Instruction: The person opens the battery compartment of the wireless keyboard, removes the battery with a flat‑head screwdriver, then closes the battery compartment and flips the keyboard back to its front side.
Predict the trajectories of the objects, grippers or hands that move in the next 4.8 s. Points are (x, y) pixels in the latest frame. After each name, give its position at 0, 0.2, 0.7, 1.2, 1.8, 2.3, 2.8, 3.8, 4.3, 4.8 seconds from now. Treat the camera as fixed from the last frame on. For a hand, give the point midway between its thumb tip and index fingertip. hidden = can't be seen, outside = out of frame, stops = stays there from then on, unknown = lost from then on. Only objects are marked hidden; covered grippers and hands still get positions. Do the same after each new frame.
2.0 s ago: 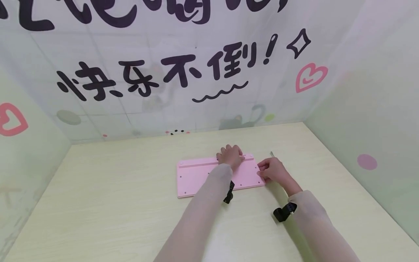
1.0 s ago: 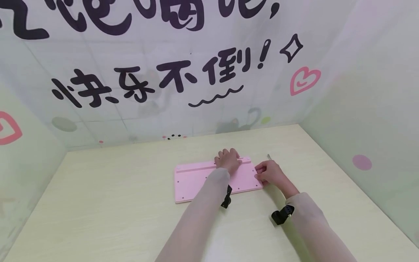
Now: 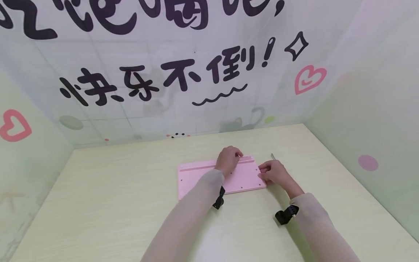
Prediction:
pink battery cover: (245, 158) (242, 155) (223, 153) (218, 153) stops
left hand: (242, 157) (239, 155) (222, 152) (215, 153) (215, 153) (214, 152) (216, 155) (215, 162) stops
right hand: (260, 173) (260, 173) (260, 173) (260, 173) (260, 173) (260, 173) (260, 173) (260, 173) (263, 167) (275, 160)

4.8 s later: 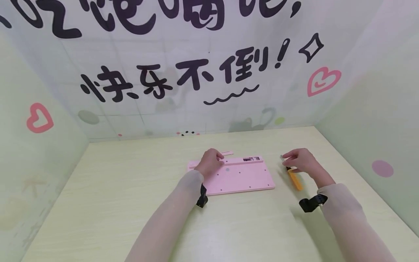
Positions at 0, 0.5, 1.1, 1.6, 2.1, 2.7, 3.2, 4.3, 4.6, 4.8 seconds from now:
yellow-handled flat-head screwdriver: (292, 175) (292, 175) (291, 172) (290, 171) (286, 165) (279, 160) (275, 159) (269, 151) (266, 149) (264, 147)
right hand: (285, 162) (295, 169) (294, 175) (295, 176) (291, 169) (285, 163) (281, 160) (276, 151) (272, 148) (271, 146)

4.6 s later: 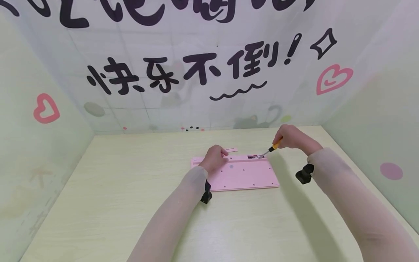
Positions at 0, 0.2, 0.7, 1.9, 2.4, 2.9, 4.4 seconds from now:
yellow-handled flat-head screwdriver: (274, 147) (273, 145) (273, 146) (264, 144) (271, 150) (275, 149) (266, 145)
right hand: (279, 146) (277, 144) (277, 145) (268, 139) (274, 151) (279, 150) (269, 141)

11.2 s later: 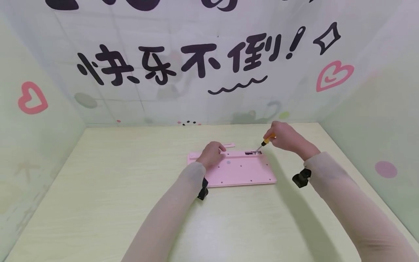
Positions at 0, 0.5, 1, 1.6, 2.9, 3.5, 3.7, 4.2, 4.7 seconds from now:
yellow-handled flat-head screwdriver: (266, 141) (264, 142) (261, 144) (269, 142) (273, 145) (274, 149) (276, 152) (276, 155) (278, 157)
left hand: (226, 154) (226, 154) (226, 155) (226, 155) (226, 155) (227, 154) (227, 154) (230, 154) (247, 153)
right hand: (270, 140) (271, 141) (270, 138) (270, 142) (274, 146) (279, 149) (280, 151) (283, 156) (286, 160)

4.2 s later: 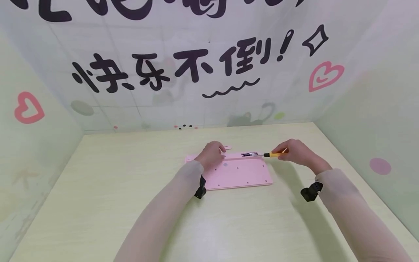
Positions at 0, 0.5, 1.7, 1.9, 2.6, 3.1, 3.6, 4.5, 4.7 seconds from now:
yellow-handled flat-head screwdriver: (271, 155) (273, 157) (286, 161) (288, 161) (287, 163) (287, 167) stops
small dark battery: (247, 154) (248, 154) (249, 154) (249, 154) (250, 154) (249, 152) (249, 150) (235, 147) (231, 146)
left hand: (226, 156) (243, 154) (252, 155) (252, 155) (253, 154) (253, 153) (254, 152) (240, 148) (237, 147)
right hand: (278, 156) (280, 160) (293, 166) (293, 166) (291, 167) (290, 171) (289, 173) (290, 169) (289, 167)

